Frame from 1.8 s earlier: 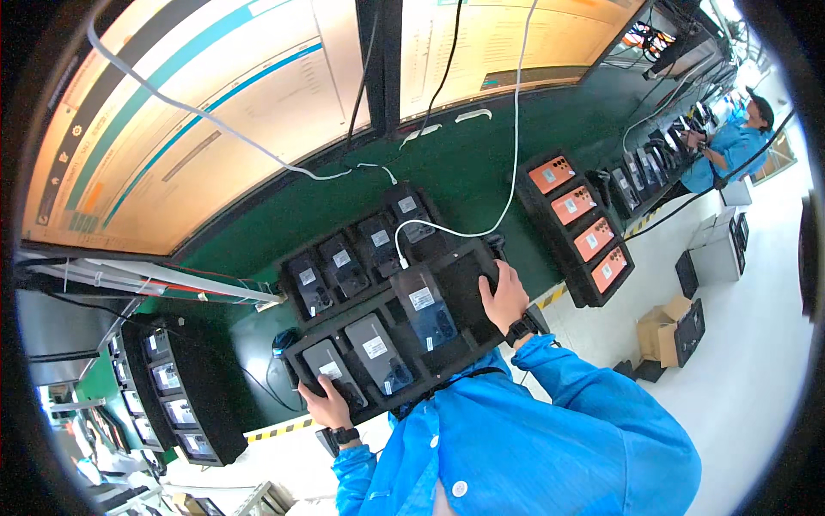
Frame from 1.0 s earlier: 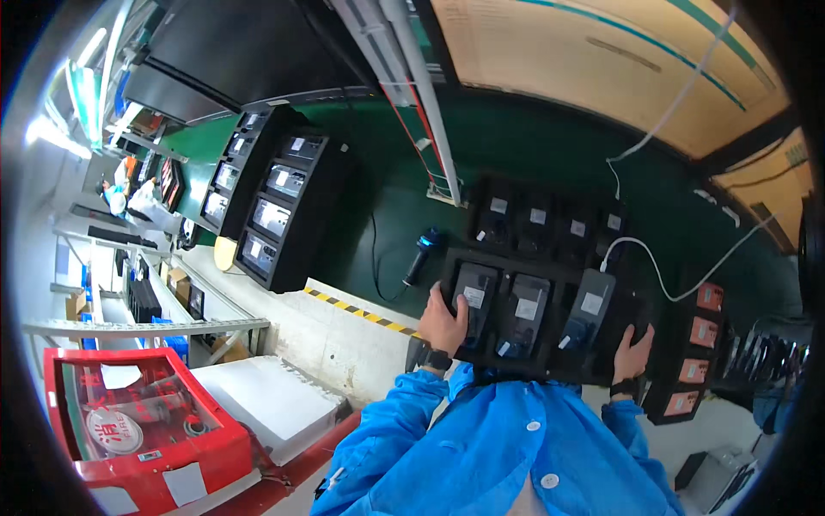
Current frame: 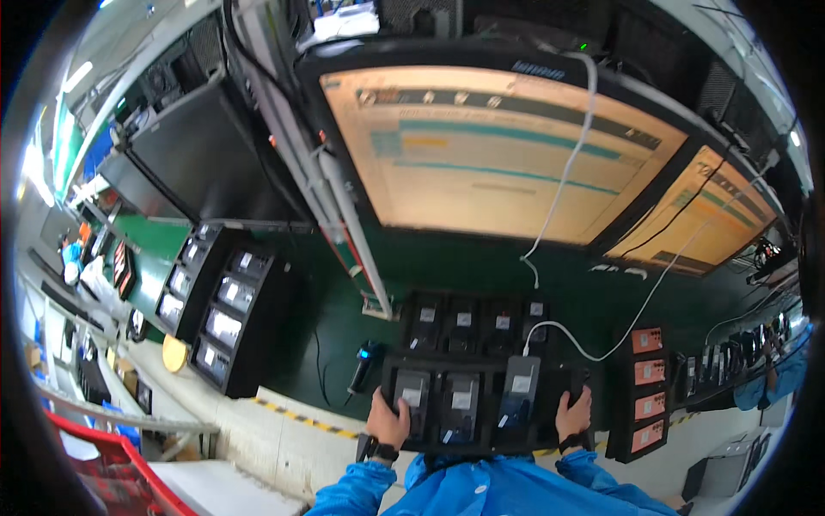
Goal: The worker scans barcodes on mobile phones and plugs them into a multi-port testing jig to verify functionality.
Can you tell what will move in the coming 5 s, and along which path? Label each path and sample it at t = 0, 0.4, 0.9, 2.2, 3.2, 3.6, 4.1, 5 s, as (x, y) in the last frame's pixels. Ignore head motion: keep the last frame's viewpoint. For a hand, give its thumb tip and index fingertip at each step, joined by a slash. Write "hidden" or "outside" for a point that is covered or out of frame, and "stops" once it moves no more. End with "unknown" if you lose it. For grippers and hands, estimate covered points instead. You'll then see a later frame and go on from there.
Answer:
white USB cable: (625, 335) (625, 335) (625, 335) (689, 298) (627, 331) (604, 333) (647, 309) (652, 308)
black barcode scanner: hidden hidden hidden hidden (526, 423) (492, 429) (478, 421) (476, 422)
right hand: (568, 394)/(586, 385) (566, 394)/(584, 386) (562, 389)/(584, 378) (594, 377)/(598, 380) (520, 440)/(534, 420) (484, 446)/(498, 425) (474, 438)/(492, 418) (468, 439)/(484, 420)

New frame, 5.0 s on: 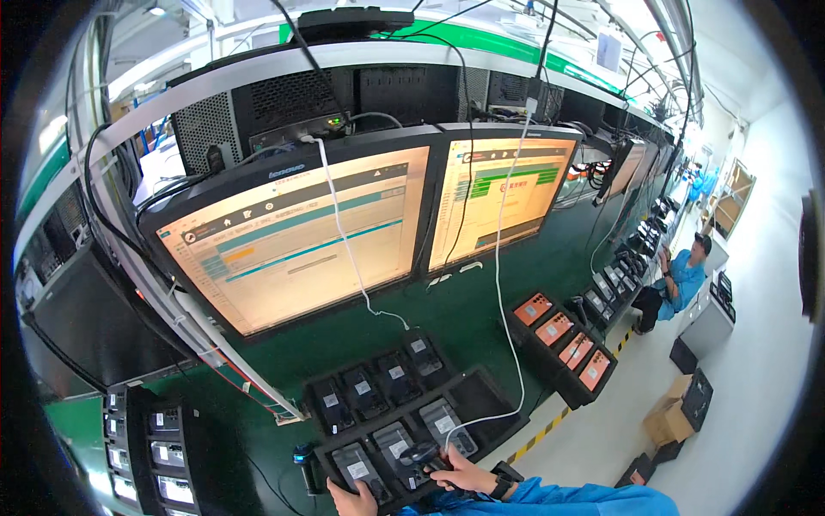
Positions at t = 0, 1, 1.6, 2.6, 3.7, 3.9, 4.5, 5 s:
dark blue phone with white label: (400, 451) (400, 451) (410, 457) (429, 462) (401, 439) stops
dark blue phone with white label: (423, 355) (423, 355) (423, 355) (423, 355) (423, 358) (427, 359) (444, 334) (454, 395)
white USB cable: (499, 284) (471, 316) (519, 263) (443, 325) (460, 305) stops
white USB cable: (346, 241) (346, 241) (346, 241) (346, 241) (346, 241) (346, 241) (346, 241) (315, 303)
black barcode scanner: (427, 461) (470, 430) (508, 385) hidden hidden hidden hidden hidden
left hand: (359, 480)/(327, 476) (367, 479)/(346, 469) (413, 458)/(386, 454) (433, 459)/(422, 448) (391, 453)/(381, 446) (387, 468)/(381, 464) (377, 465)/(374, 460) (455, 400)/(458, 395)
right hand: (433, 477)/(434, 456) (474, 440)/(471, 422) (503, 395)/(505, 382) (428, 447)/(426, 444) (419, 344)/(421, 334) (408, 335)/(415, 333) (434, 317)/(439, 322) (438, 354)/(440, 364)

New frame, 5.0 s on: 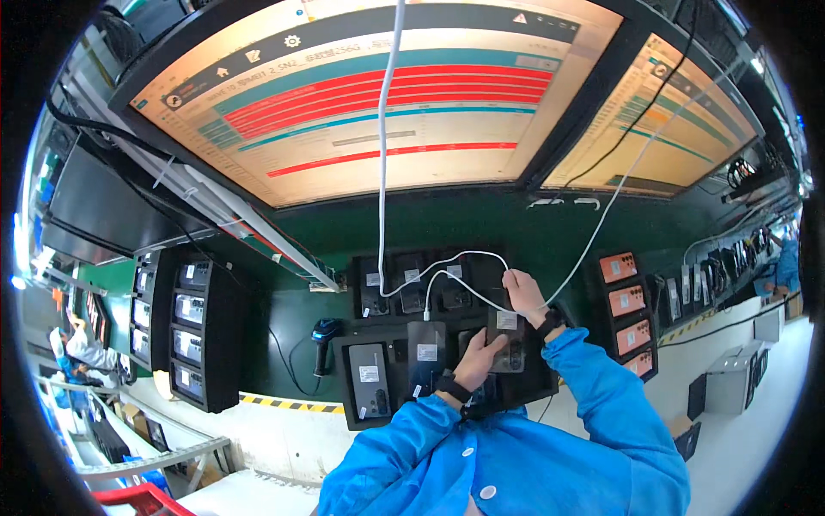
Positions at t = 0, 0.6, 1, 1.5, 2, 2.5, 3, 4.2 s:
dark blue phone with white label: (474, 363) (471, 364) (465, 369) (541, 270) (515, 220) stops
dark blue phone with white label: (505, 330) (406, 390) (397, 387) (399, 391) (426, 403) (427, 404) (418, 385) (392, 367)
white USB cable: (383, 181) (369, 196) stops
black foam tray of phones: (431, 283) (431, 283) (431, 283) (431, 283) (430, 283) (448, 236) (463, 225) (463, 225)
left hand: (503, 338)/(508, 331) (399, 403)/(401, 382) (391, 397)/(394, 380) (396, 400)/(394, 381) (424, 414)/(420, 400) (429, 414)/(422, 400) (416, 396)/(413, 379) (338, 348)/(329, 346)
right hand: (510, 272)/(506, 283) (486, 381)/(490, 362) (473, 373)/(486, 356) (551, 277)/(544, 273) (507, 273)/(515, 269) (552, 215)/(533, 222) (569, 284)/(566, 288) (400, 345)/(384, 347)

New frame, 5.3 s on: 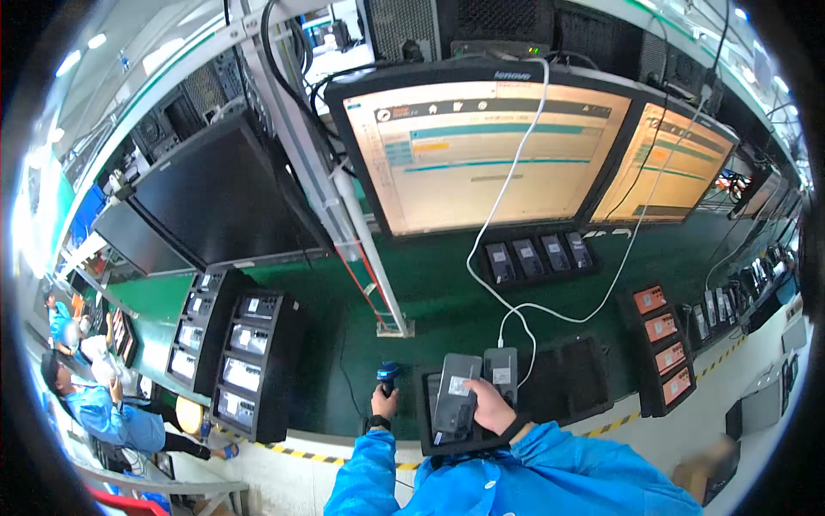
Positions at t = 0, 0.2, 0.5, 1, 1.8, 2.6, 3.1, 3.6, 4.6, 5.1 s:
dark gray phone with white label: (434, 402) (434, 402) (434, 402) (434, 402) (434, 402) (434, 402) (434, 402) (434, 402) (457, 402) (537, 370)
dark blue phone with white label: (458, 393) (466, 394) (436, 403) (406, 415) (423, 429) (466, 448) (465, 446) (464, 449) (403, 420) (442, 384)
white USB cable: (496, 206) (496, 206) (496, 206) (474, 224) (647, 260) (450, 280) (469, 265) (458, 272) (442, 225) (442, 225)
left hand: (395, 391)/(386, 386) (397, 371)/(382, 362) (427, 396)/(427, 387) (396, 409)/(393, 398) (419, 421)/(420, 410) (464, 448)/(458, 443) (462, 447)/(455, 438) (461, 450)/(454, 438) (399, 410)/(398, 399) (430, 388)/(415, 361)
right hand: (463, 396)/(459, 387) (475, 378)/(466, 373) (465, 399)/(468, 380) (431, 347)/(426, 326) (577, 469)/(571, 474) (480, 413)/(478, 409) (477, 408)/(477, 406) (468, 417)/(467, 415) (465, 407)/(473, 388) (545, 374)/(551, 356)

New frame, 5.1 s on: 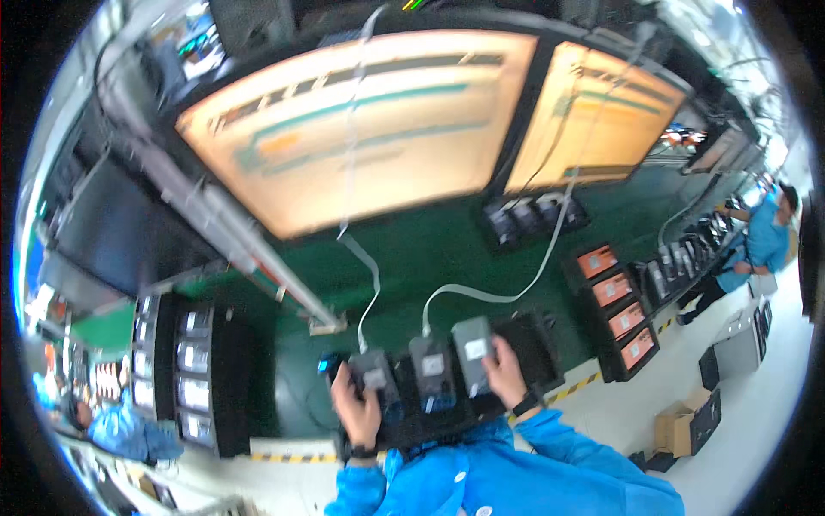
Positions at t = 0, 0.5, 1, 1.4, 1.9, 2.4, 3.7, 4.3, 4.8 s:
dark blue phone with white label: (375, 386) (392, 389) stops
black foam tray of phones: hidden (668, 272) (668, 272) (668, 272) (668, 272) (668, 272) (668, 272) (658, 286) (631, 246)
white USB cable: hidden (679, 211) (679, 211) (679, 211) (679, 211) (679, 211) (676, 214) (626, 191) (676, 245)
dark gray phone with white label: hidden hidden hidden (665, 268) (665, 268) (665, 268) (653, 283) (644, 292) (644, 292)
left hand: (364, 391)/(343, 367) (403, 408)/(398, 389) (553, 422)/(555, 410) (653, 432)/(653, 426) (683, 356)/(679, 357) (682, 287)/(679, 289) (657, 266)/(653, 264) (632, 303)/(626, 311) (638, 270)/(632, 271)
right hand: (487, 358)/(491, 339) (525, 399)/(536, 383) (536, 494)/(532, 497) (624, 451)/(621, 450) (648, 425)/(645, 426) (669, 376)/(668, 377) (670, 255)/(669, 256) (679, 288)/(679, 288) (672, 239)/(665, 244)

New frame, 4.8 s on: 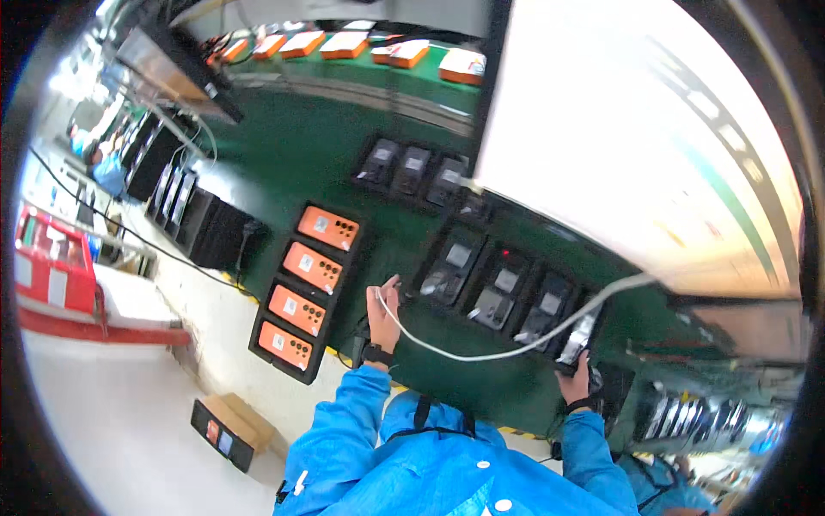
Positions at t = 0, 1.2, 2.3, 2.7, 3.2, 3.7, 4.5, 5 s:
white USB cable: (522, 348) (647, 218) hidden hidden hidden hidden hidden hidden
left hand: (395, 292)/(393, 287) (392, 407)/(388, 402) (276, 416)/(278, 415) (238, 403)/(243, 403) (172, 307)/(175, 306) (156, 222)/(161, 222) (163, 210)/(173, 206) unknown
right hand: (584, 352)/(574, 348) (474, 383)/(472, 385) (278, 357)/(283, 363) (222, 302)/(227, 304) (228, 267)/(231, 270) (149, 193)/(150, 188) (146, 191)/(147, 182) (164, 152)/(168, 151)

